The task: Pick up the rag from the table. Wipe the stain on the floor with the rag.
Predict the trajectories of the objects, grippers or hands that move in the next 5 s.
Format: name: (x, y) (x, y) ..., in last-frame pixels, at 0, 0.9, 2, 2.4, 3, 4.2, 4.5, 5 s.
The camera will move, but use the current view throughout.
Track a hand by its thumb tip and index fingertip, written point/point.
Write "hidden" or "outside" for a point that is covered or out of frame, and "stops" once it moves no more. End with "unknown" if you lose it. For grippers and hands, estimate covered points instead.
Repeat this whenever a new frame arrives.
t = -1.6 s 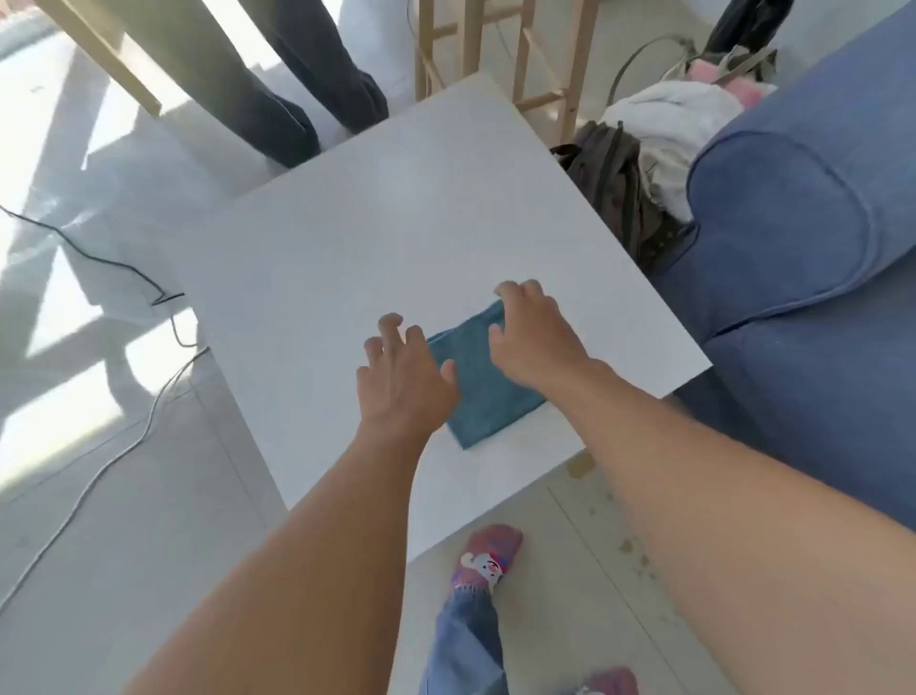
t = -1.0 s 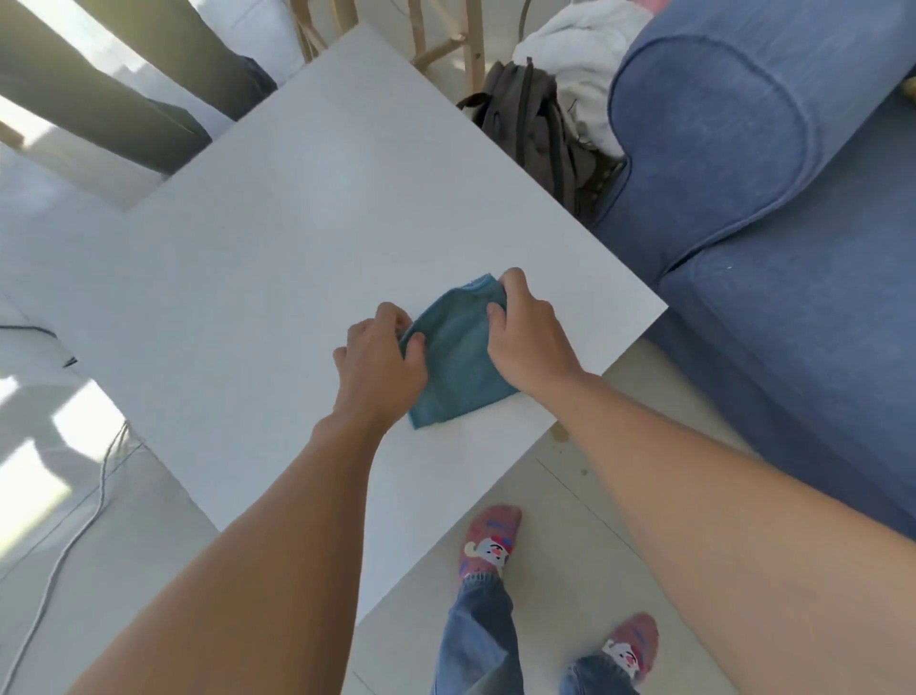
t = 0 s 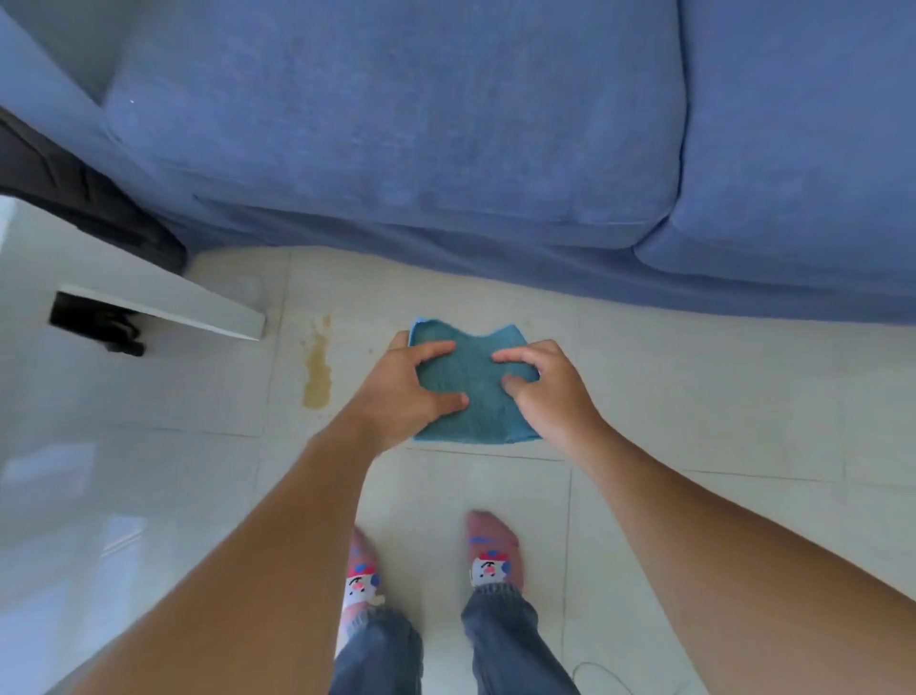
teal rag: (474, 384) (517, 321) (540, 320) (530, 336) (558, 365) (503, 394) (522, 361) (495, 363)
left hand: (469, 395)/(458, 345) (496, 321)/(502, 298) (442, 309)/(450, 284) (440, 308)/(451, 285) (445, 307)/(452, 284) (429, 320)/(437, 303) (409, 323)/(419, 299) (397, 317)/(419, 297)
right hand: (510, 377)/(489, 358) (537, 318)/(540, 303) (514, 317)/(525, 289) (506, 338)/(507, 309) (541, 367)/(538, 340) (484, 403)/(477, 375) (500, 368)/(495, 339) (480, 377)/(465, 353)

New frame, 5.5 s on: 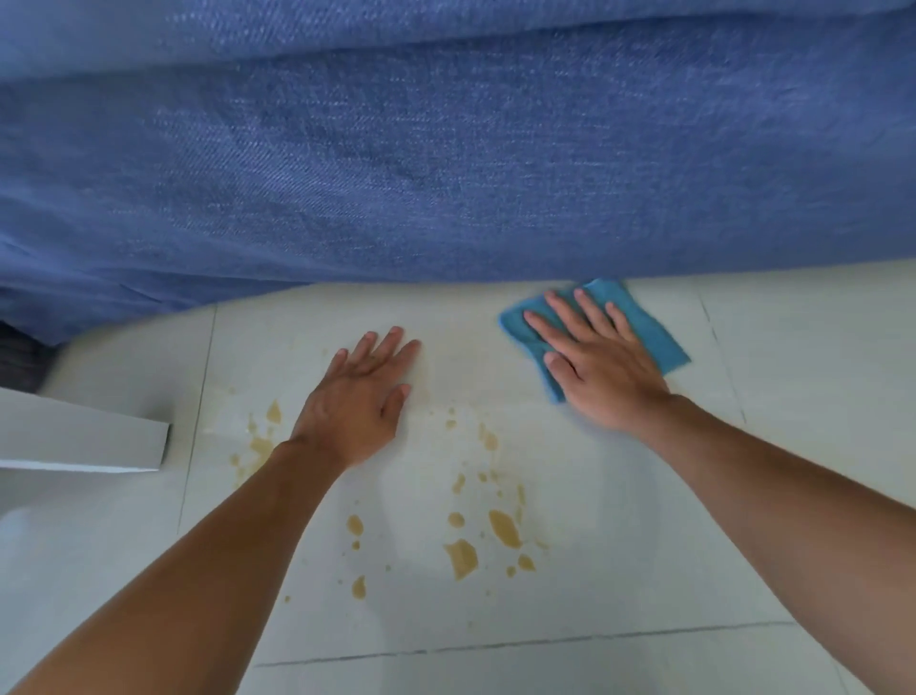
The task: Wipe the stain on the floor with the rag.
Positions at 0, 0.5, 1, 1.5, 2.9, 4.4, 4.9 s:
teal rag: (591, 338) (531, 430) (559, 383) (540, 526) (516, 589) (579, 551) (527, 446)
left hand: (400, 383)/(412, 336) (397, 385)/(409, 340) (395, 381)/(410, 337) (395, 387)/(411, 342) (395, 387)/(410, 340) (401, 407)/(412, 357) (360, 411)/(369, 365)
right hand: (553, 349)/(533, 306) (515, 460)/(473, 428) (531, 403)/(499, 365) (521, 568)/(472, 535) (493, 646)/(455, 627) (555, 582)/(509, 540) (516, 474)/(467, 423)

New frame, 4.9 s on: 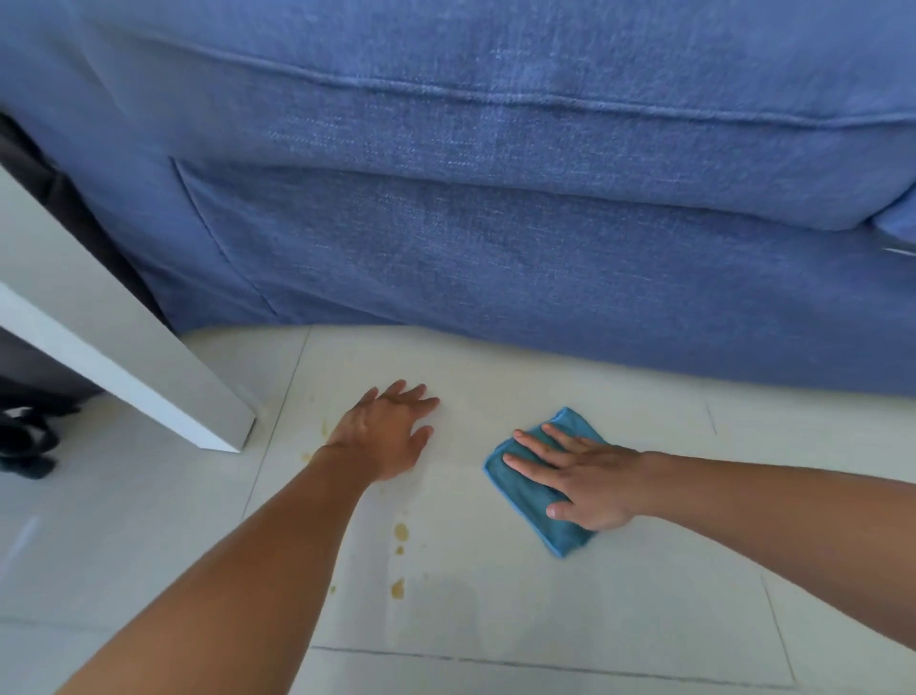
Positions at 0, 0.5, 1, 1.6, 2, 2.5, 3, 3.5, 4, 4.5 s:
teal rag: (557, 480) (540, 453) (473, 415) (345, 379) (327, 388) (361, 476) (363, 505) (312, 543) (353, 599) (426, 520)
left hand: (426, 423)/(435, 389) (384, 428)/(387, 395) (203, 504)/(211, 474) (222, 520)/(214, 478) (224, 517)/(218, 476) (224, 516)/(214, 474) (213, 515)/(214, 473) (175, 560)/(197, 501) (195, 555)/(198, 506) (227, 553)/(211, 506)
right hand: (545, 502)/(508, 453) (498, 463)/(503, 411) (432, 423)/(436, 374) (315, 391)/(313, 349) (303, 393)/(282, 363) (347, 490)/(305, 463) (332, 521)/(306, 478) (271, 550)/(257, 507) (308, 626)/(295, 560) (380, 521)/(398, 468)

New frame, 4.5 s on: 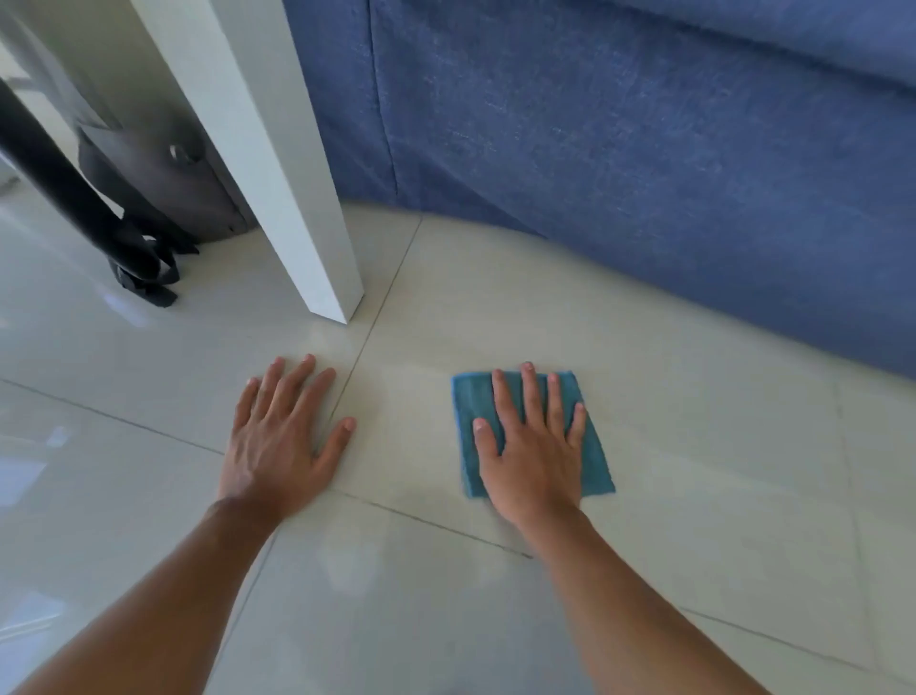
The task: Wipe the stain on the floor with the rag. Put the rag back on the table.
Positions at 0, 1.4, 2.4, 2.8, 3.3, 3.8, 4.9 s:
teal rag: (528, 433) (511, 368) (508, 484) (474, 420) (496, 493) (549, 392) hidden
left hand: (342, 418)/(325, 373) (318, 406)/(320, 376) (377, 413)/(375, 390) (363, 407)/(373, 391) (487, 452)/(470, 388) (521, 377)/(510, 350) unknown
right hand: (485, 423)/(503, 378) (472, 369)/(473, 321) (460, 488)/(478, 427) (430, 418)/(443, 367) (520, 422)/(509, 411) (577, 345)/(578, 345) unknown

